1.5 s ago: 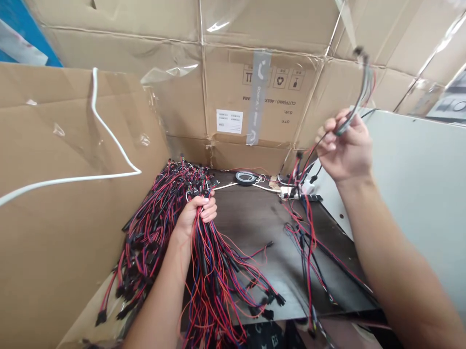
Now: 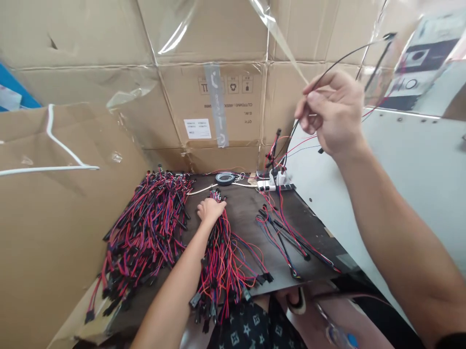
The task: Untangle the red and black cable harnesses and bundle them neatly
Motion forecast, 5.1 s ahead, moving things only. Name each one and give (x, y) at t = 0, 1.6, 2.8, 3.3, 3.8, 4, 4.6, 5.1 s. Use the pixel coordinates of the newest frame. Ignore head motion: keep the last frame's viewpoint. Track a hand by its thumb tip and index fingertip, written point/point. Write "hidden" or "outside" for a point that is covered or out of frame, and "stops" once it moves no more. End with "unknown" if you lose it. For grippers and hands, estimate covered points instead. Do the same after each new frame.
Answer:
red and black cable harness: (297, 126) (212, 223) hidden hidden hidden hidden hidden hidden
red and black cable harness: hidden hidden (303, 253) (286, 263) (273, 257) (275, 259) (277, 259) (283, 267)
left hand: (225, 202)/(211, 202) (228, 238)/(230, 218) unknown
right hand: (305, 98)/(311, 92) (262, 242)/(253, 219) (293, 232)/(302, 232) (291, 247)/(286, 247) (293, 246)/(289, 227) (286, 252)/(280, 243) (288, 236)/(288, 237) (290, 213)/(294, 218)

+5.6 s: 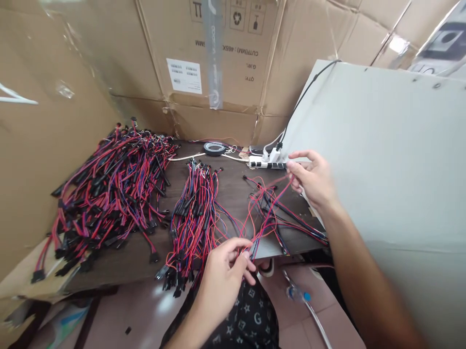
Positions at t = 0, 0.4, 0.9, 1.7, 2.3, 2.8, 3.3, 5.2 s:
red and black cable harness: (261, 233) (250, 236) (257, 224) (286, 177) (277, 160) (268, 169) (269, 174) (289, 155)
left hand: (249, 251)/(253, 250) (251, 241)/(250, 229) (231, 240)/(236, 224) (228, 238)/(238, 237) (235, 233)/(242, 220) (273, 215)/(269, 213) (274, 219)/(280, 218) (262, 203)/(265, 195)
right hand: (284, 163)/(289, 158) (259, 226)/(252, 216) (278, 220)/(281, 224) (346, 129)/(355, 135) (322, 87)/(301, 112) (298, 92)/(277, 117) (272, 107)/(269, 128) unknown

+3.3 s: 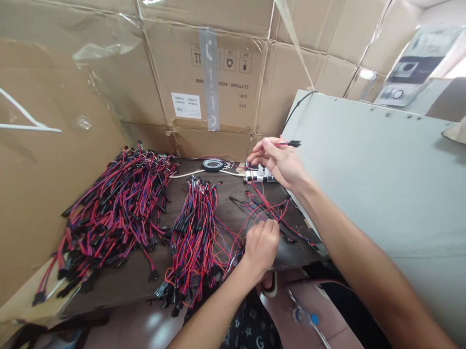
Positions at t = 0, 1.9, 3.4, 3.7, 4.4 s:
red and black cable harness: (262, 189) (274, 175) (207, 264) (169, 266) (111, 207)
left hand: (271, 232)/(277, 230) (258, 216)/(261, 209) (184, 209)/(185, 223) (137, 210)/(121, 244) (126, 156)/(132, 150)
right hand: (259, 136)/(259, 152) outside unknown

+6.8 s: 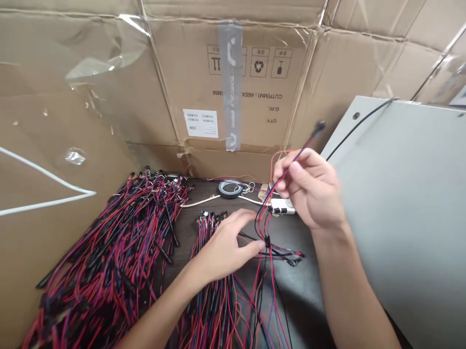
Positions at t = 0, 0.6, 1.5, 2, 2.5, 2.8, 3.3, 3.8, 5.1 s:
red and black cable harness: (262, 233) (283, 235) (251, 230) (242, 230) (229, 223) (222, 224) (235, 234) (237, 235) (221, 236)
red and black cable harness: (271, 218) (313, 182) (268, 218) (292, 203) (320, 170) (318, 168) (269, 180) (269, 210) (337, 202)
left hand: (263, 243)/(266, 222) (291, 262)/(284, 245) (271, 220)/(270, 212) (262, 214)/(260, 207) (234, 199)/(236, 194) (219, 186)/(229, 193) (244, 214)/(237, 212) (247, 218)/(239, 217) (217, 181)/(216, 200)
right hand: (289, 164)/(290, 168) (379, 148)/(377, 151) (270, 217)/(276, 217) (309, 194)/(314, 196) (365, 160)/(375, 163) (375, 161)/(385, 161) (268, 194)/(268, 164) (257, 203)/(256, 211) (323, 181)/(337, 144)

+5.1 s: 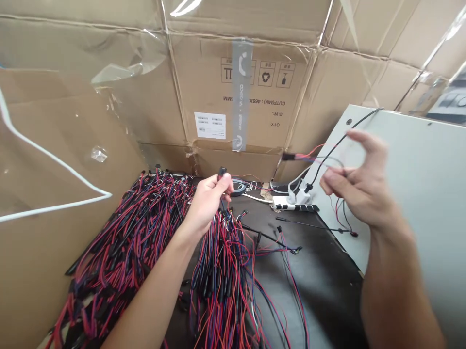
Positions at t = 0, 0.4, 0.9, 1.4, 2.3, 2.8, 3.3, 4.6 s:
red and black cable harness: (229, 228) (235, 238) (247, 248) (219, 234) hidden hidden hidden hidden
red and black cable harness: (335, 189) (311, 232) (354, 231) (307, 289) (333, 271) (292, 231) (215, 224) (302, 289)
left hand: (235, 174)/(232, 191) (241, 179)/(242, 189) (249, 185)/(259, 191) (182, 171)/(171, 166) (303, 248)/(294, 242) (264, 200)/(262, 201) unknown
right hand: (324, 173)/(334, 144) (321, 233)/(308, 222) (384, 235)/(384, 233) (326, 300)/(300, 294) (316, 218)/(313, 221) (309, 245)/(319, 248) (322, 260)/(310, 262) (277, 247)/(264, 221)

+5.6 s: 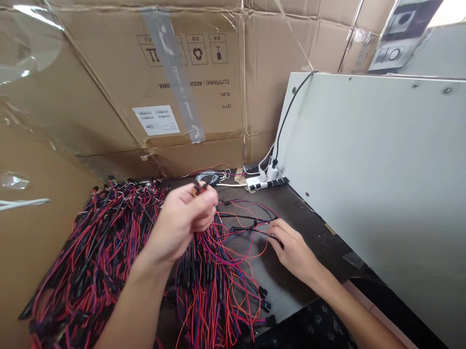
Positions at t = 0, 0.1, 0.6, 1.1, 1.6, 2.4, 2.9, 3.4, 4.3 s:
red and black cable harness: (244, 228) (250, 226) (268, 227) (272, 237) (271, 237) (260, 230) (259, 229) (260, 235) (261, 234)
left hand: (219, 193)/(213, 206) (246, 215)/(236, 218) (259, 228)/(263, 228) (255, 228)/(263, 230) (257, 229)/(267, 230) (237, 212)/(244, 209) (237, 206)/(238, 210) (243, 208)/(247, 211) (242, 219)/(251, 217)
right hand: (270, 237)/(267, 242) (271, 237)/(270, 245) (278, 227)/(280, 239) (274, 228)/(278, 240) (271, 230)/(275, 241) (271, 242)/(270, 253) (276, 244)/(262, 241) (270, 248)/(271, 254) (263, 237)/(265, 239)

